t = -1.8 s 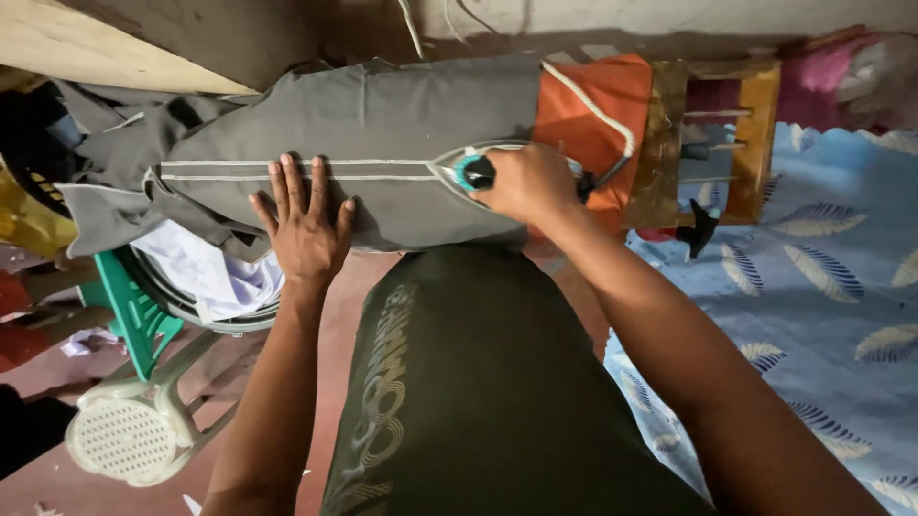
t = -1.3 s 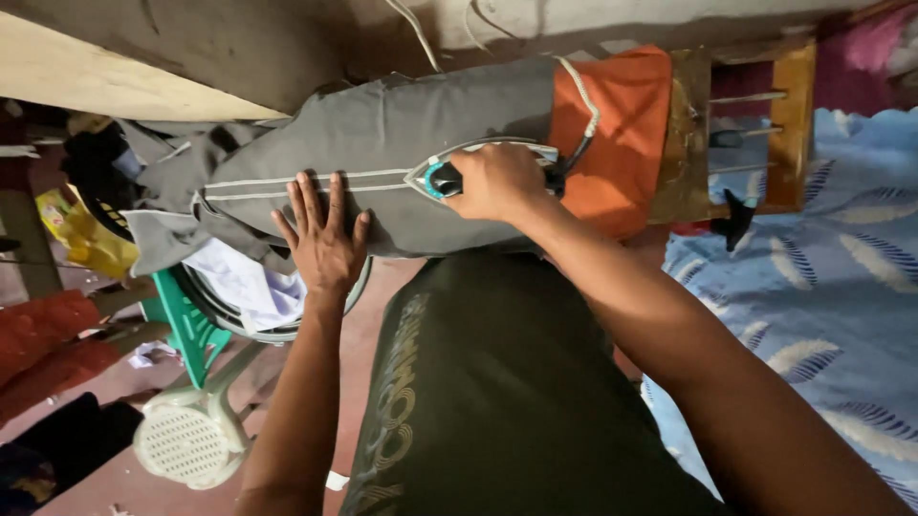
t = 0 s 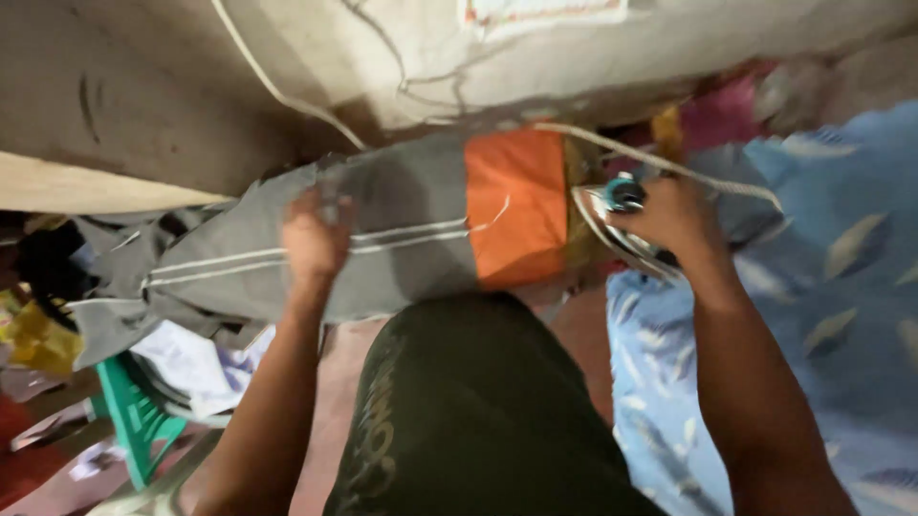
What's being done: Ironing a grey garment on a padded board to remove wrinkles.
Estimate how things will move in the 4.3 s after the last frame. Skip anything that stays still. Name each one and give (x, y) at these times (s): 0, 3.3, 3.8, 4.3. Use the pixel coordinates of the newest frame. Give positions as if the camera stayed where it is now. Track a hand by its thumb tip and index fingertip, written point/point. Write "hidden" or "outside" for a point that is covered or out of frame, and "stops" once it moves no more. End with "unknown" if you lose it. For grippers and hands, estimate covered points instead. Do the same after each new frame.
clothes iron with teal dial: (631, 222) (647, 180) stops
grey garment with white seams: (316, 236) (202, 236) (294, 276) (302, 260)
right hand: (605, 215)/(639, 204) (529, 236)/(531, 221) (448, 298)/(448, 268) (432, 346)/(449, 309)

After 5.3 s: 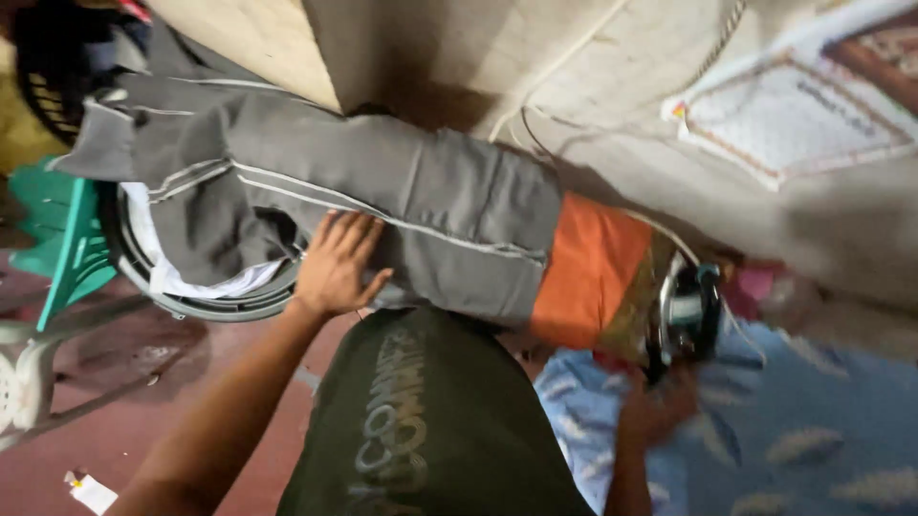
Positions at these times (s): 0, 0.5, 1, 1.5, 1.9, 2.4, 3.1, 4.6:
grey garment with white seams: (344, 201) (340, 200) (347, 189) (347, 189) (347, 189) (347, 189) (347, 189) (327, 187)
red spray bottle with black nozzle: (625, 364) (625, 364) (626, 368) (642, 402) (583, 327) (539, 307) (463, 263) (562, 310)
left hand: (392, 273)/(381, 222) (436, 279)/(433, 234) (471, 288)/(476, 244) (521, 303)/(526, 259) (515, 308)/(524, 262) (467, 297)/(458, 243) (370, 255)/(352, 203) (460, 310)/(463, 265)
right hand: (638, 372)/(662, 384) (610, 396)/(627, 386) (626, 370)/(637, 370) (656, 381)/(666, 373) (554, 283)/(565, 291) (505, 265)/(523, 275) (392, 243)/(417, 244) (544, 260)/(555, 277)

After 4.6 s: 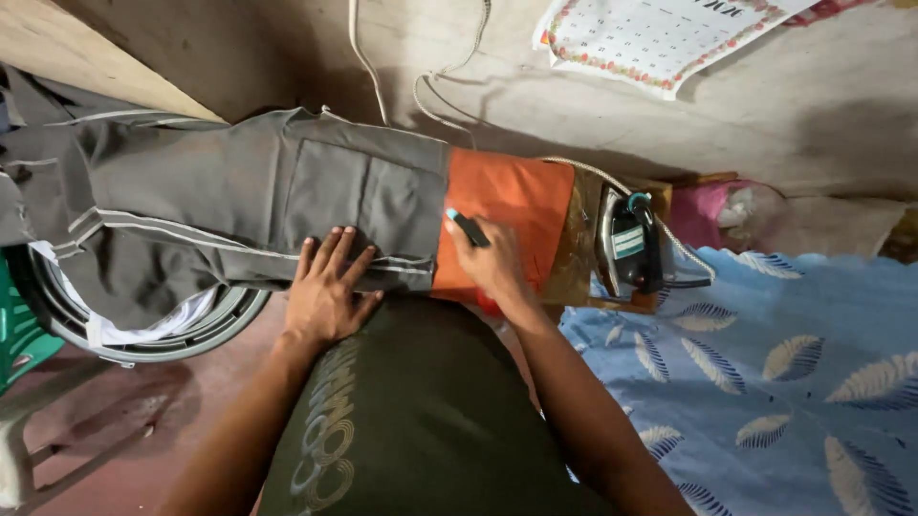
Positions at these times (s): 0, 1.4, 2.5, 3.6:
clothes iron with teal dial: (630, 244) (630, 240) (426, 179) (440, 221)
red spray bottle with black nozzle: (482, 272) (588, 311) hidden hidden
left hand: (382, 296)/(374, 249) (385, 254)/(351, 214) (368, 244)/(324, 191) (354, 200)/(334, 160)
right hand: (451, 225)/(468, 241) (628, 221)/(648, 212) (410, 180)/(440, 154) (421, 226)/(435, 197)

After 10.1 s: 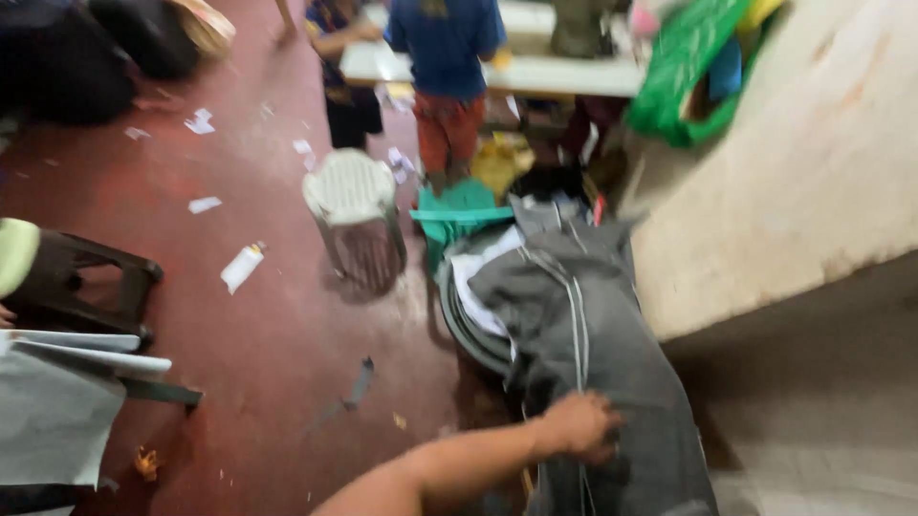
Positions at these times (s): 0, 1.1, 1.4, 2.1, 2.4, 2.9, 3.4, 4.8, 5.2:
clothes iron with teal dial: hidden outside outside outside outside outside outside (634, 502) outside
grey garment with white seams: (588, 344) (581, 371) stops
left hand: (613, 451)/(617, 426) outside outside/(621, 515) (585, 507)/(618, 493) (590, 496)/(619, 486) (595, 486)/(618, 488) (594, 486)/(616, 486) (606, 441)/(628, 422) (619, 438)/(619, 418)

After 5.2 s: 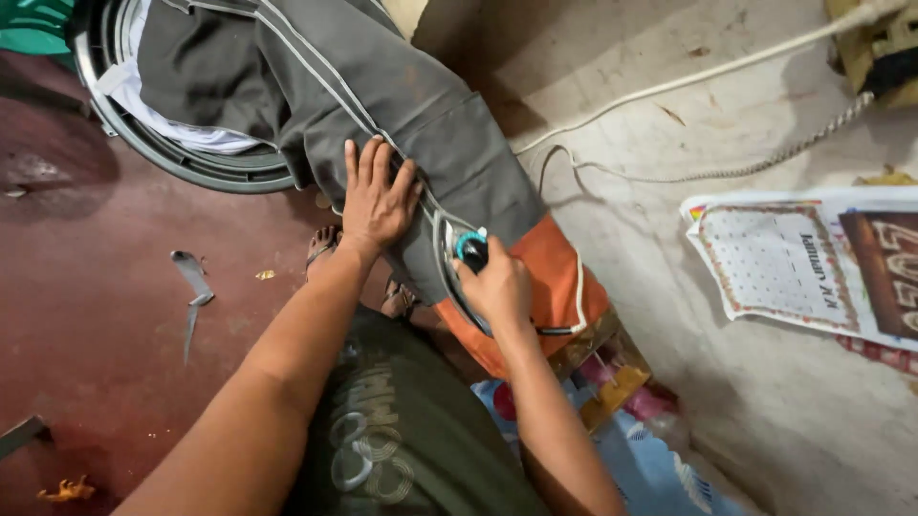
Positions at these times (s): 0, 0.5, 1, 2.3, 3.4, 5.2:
clothes iron with teal dial: (475, 272) (468, 257) (447, 218) (425, 183) (462, 215) (492, 260)
left hand: (421, 183)/(410, 161) (410, 176)/(395, 142) (382, 128)/(354, 91) (387, 53)/(369, 3) (395, 50)/outside unknown
right hand: (459, 261)/(485, 249) (454, 252)/(474, 242) (428, 216)/(456, 197) (399, 178)/(430, 159) (437, 208)/(462, 212) (456, 248)/(484, 255)

